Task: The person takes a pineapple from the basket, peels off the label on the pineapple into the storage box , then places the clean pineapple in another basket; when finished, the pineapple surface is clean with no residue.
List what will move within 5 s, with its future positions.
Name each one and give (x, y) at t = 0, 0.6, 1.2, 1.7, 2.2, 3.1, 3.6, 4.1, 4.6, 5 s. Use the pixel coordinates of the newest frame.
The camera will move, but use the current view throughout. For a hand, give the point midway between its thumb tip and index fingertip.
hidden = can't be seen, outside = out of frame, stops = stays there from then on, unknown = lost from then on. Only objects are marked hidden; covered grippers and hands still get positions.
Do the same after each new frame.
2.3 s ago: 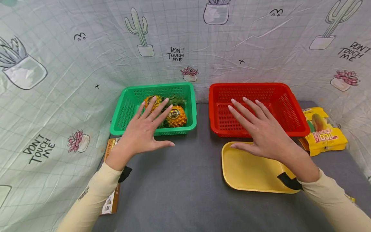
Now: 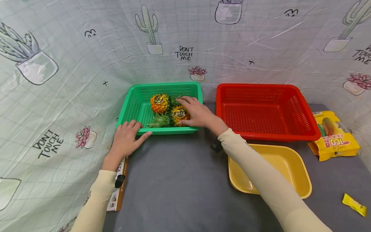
small pineapple: (177, 117) (177, 118) (177, 117) (177, 117) (177, 113) (185, 120) (189, 134) (191, 149) (191, 157) (190, 162)
round black and gold label: (180, 113) (179, 114) (178, 114) (179, 113) (180, 108) (190, 116) (194, 129) (195, 144) (195, 152) (194, 157)
right hand: (176, 111) (174, 116) (175, 117) (175, 117) (175, 113) (183, 120) (186, 134) (188, 150) (189, 157) (188, 162)

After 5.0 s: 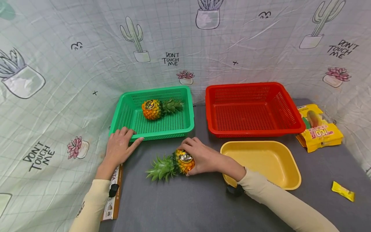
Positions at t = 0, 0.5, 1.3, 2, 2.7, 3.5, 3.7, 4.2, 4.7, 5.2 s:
left hand: (137, 137) (137, 138) (147, 139) (175, 161) (179, 164) stops
right hand: (180, 163) (180, 165) (180, 167) (180, 167) (179, 167) (182, 161) (184, 156) (187, 159) (185, 158) (193, 153)

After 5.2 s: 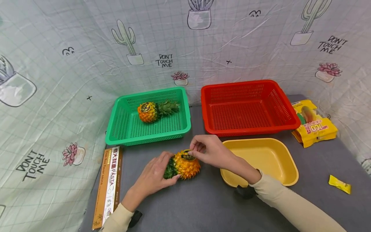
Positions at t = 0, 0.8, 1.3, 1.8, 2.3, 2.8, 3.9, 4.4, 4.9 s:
round black and gold label: (187, 156) (228, 150) (230, 157) (231, 161) stops
right hand: (190, 154) (228, 148) (232, 154) (232, 156) (231, 158) (233, 160) (204, 154) (184, 160) (178, 164)

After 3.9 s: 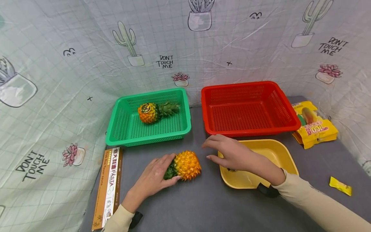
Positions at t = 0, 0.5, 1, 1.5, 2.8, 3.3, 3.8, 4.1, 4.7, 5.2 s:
small pineapple: (183, 166) (182, 167) (181, 167) (181, 168) (179, 169) (179, 169) (180, 169) (180, 169) (181, 170) (192, 154)
left hand: (177, 166) (177, 166) (177, 167) (177, 167) (154, 136) (151, 137) (150, 141) stops
right hand: (204, 155) (184, 161) (178, 165) (177, 168) (178, 170) (178, 170) (178, 171) (178, 170) (180, 171) (189, 155)

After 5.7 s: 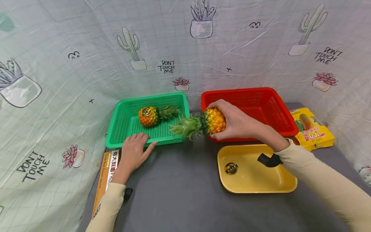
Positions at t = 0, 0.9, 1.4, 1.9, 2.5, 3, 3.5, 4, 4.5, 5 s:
small pineapple: (210, 122) (238, 101) (239, 100) (237, 106) (239, 109) stops
right hand: (209, 124) (238, 102) (238, 101) (237, 107) (240, 109) (239, 108) (238, 108) (234, 105) (216, 101) (184, 105)

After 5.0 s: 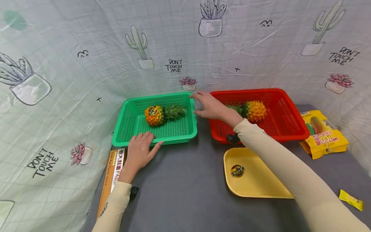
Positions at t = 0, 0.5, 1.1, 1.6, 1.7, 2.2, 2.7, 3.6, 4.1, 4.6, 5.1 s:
right hand: (190, 105) (172, 109) (168, 110) (166, 109) (166, 110) (165, 113) stops

